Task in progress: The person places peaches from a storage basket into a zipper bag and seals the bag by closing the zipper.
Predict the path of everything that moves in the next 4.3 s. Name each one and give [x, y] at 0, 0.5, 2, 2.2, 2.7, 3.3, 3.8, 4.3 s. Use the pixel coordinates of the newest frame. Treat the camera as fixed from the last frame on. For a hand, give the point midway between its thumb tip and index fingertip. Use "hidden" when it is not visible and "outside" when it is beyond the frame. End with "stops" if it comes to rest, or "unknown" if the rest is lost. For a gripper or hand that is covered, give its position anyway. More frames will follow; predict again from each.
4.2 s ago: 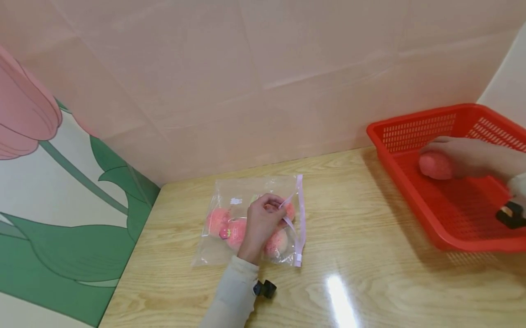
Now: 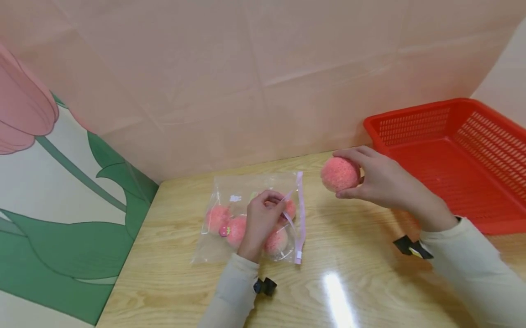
pink peach: [341, 175] [323, 189] [304, 206] [303, 207] [303, 209] [299, 210] stops
right hand: [345, 178] [329, 190] [315, 205] stops

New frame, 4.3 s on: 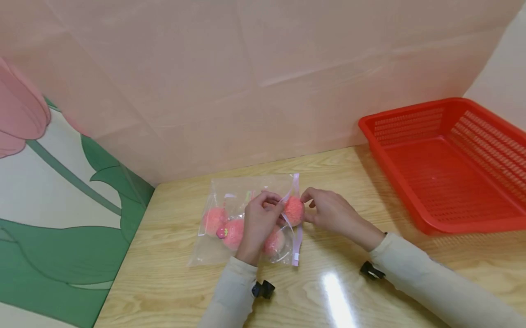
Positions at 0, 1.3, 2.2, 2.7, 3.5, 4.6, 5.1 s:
pink peach: [293, 211] [287, 210] [281, 211] [281, 211] [280, 210] [300, 219] [297, 217]
clear plastic zipper bag with peaches: [247, 221] [248, 221] [248, 221] [248, 223] [250, 221] [280, 210] [291, 205]
left hand: [294, 202] [295, 202] [294, 203] [295, 205] [293, 234] [289, 236] [283, 226]
right hand: [311, 208] [312, 213] [311, 206] [308, 177] [305, 182] [342, 209] [347, 215]

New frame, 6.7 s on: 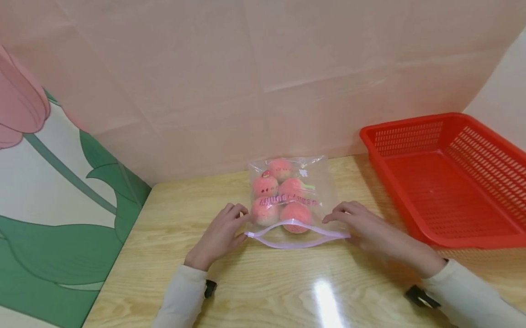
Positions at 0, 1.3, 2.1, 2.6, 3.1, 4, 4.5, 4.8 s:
pink peach: [296, 218] [292, 206] [298, 209] stops
left hand: [261, 228] [247, 217] [253, 227] [253, 228] [252, 228] [254, 232] stops
right hand: [346, 229] [350, 213] [355, 214] [348, 220] [300, 229] [255, 232] [262, 231] [261, 231]

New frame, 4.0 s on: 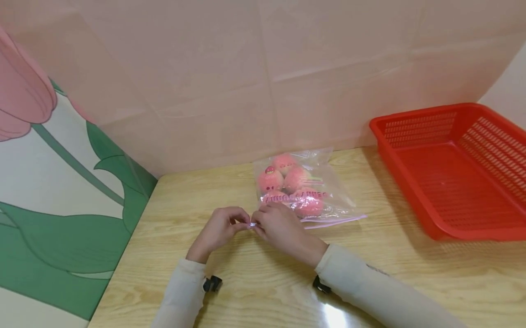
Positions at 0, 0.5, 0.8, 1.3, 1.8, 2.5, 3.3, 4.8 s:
right hand: [262, 226] [270, 225] [269, 225] [269, 227] [270, 227] [272, 226] [276, 223] [283, 224]

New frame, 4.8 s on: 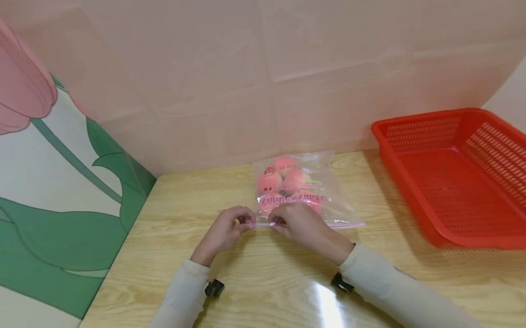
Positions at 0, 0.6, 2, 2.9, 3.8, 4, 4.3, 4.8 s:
right hand: [280, 226] [283, 227] [295, 227] [303, 225] [307, 225] [308, 225] [309, 226] [312, 226]

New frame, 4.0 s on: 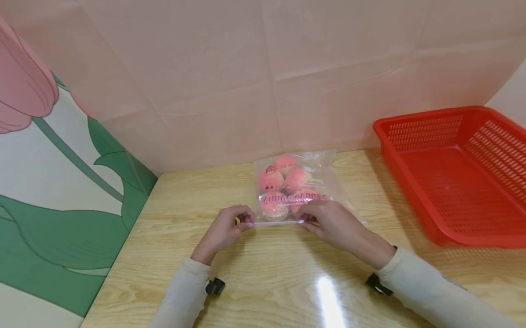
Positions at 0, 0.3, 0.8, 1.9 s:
right hand: [309, 224] [310, 225] [313, 225] [320, 224]

